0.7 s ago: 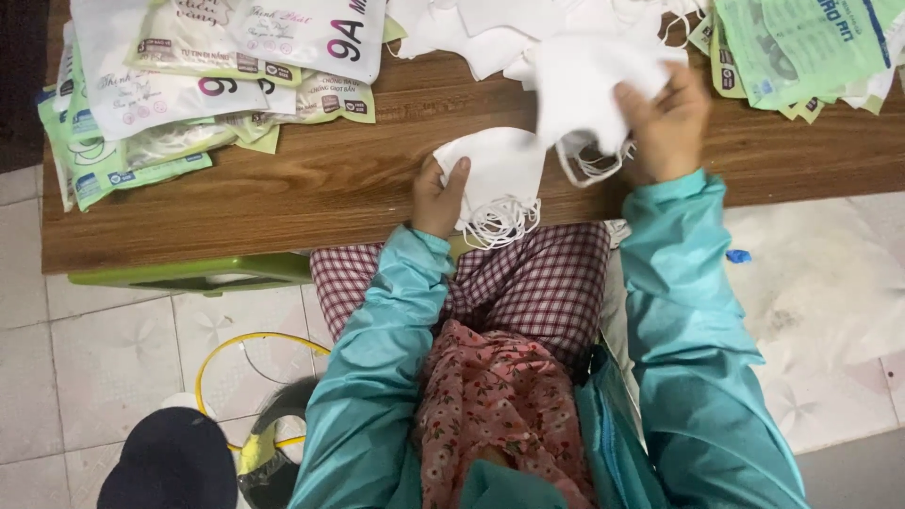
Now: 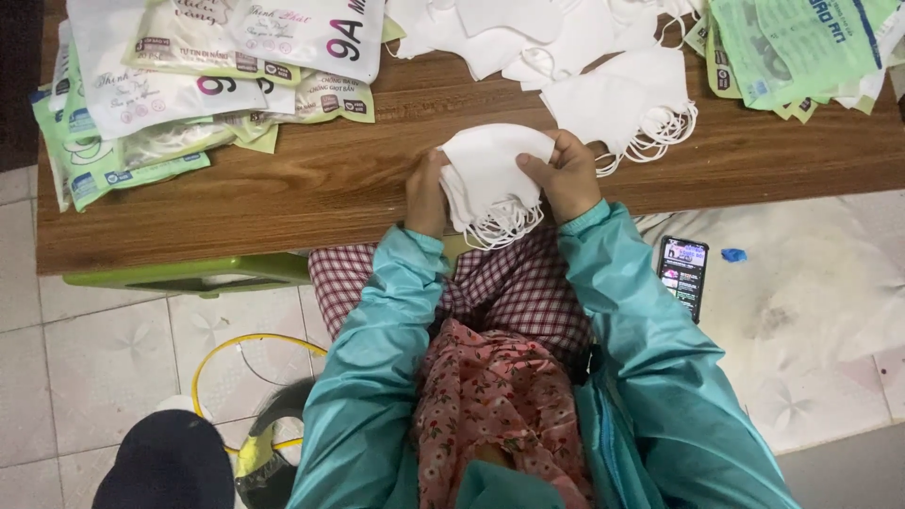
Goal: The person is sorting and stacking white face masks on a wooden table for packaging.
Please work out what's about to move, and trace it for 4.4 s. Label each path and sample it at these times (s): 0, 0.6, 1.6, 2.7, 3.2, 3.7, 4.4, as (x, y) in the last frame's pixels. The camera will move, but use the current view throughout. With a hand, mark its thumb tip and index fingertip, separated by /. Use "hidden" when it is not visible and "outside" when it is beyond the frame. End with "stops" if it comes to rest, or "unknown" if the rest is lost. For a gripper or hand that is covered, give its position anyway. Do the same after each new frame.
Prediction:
white face mask: (588, 110) (592, 114) (534, 150) (503, 172) (504, 170) hidden hidden
white face mask: hidden hidden (589, 91) (591, 114) (585, 102) (514, 160) (504, 170)
left hand: (436, 154)/(457, 158) (468, 167)/(471, 161) (461, 161)/(467, 157) (457, 162)/(463, 175) (460, 164)/(466, 168) stops
right hand: (522, 155)/(535, 141) (612, 118)/(636, 78) (578, 126)/(585, 120) (603, 124)/(637, 71) (638, 94)/(648, 85) (562, 138)/(571, 127) (548, 138)/(555, 127)

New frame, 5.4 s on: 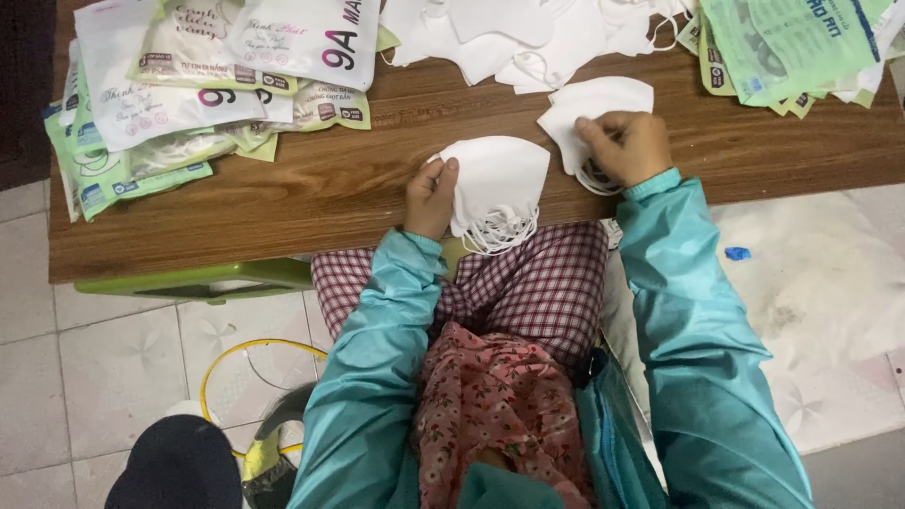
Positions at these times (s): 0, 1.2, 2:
white face mask: (499, 173) (493, 153) (492, 170)
white face mask: (597, 113) (605, 108) (499, 236)
left hand: (454, 166)/(457, 180) (455, 152)/(466, 153) (462, 234)/(465, 219)
right hand: (582, 123)/(592, 132) (662, 98)/(666, 83) (532, 204)/(532, 194)

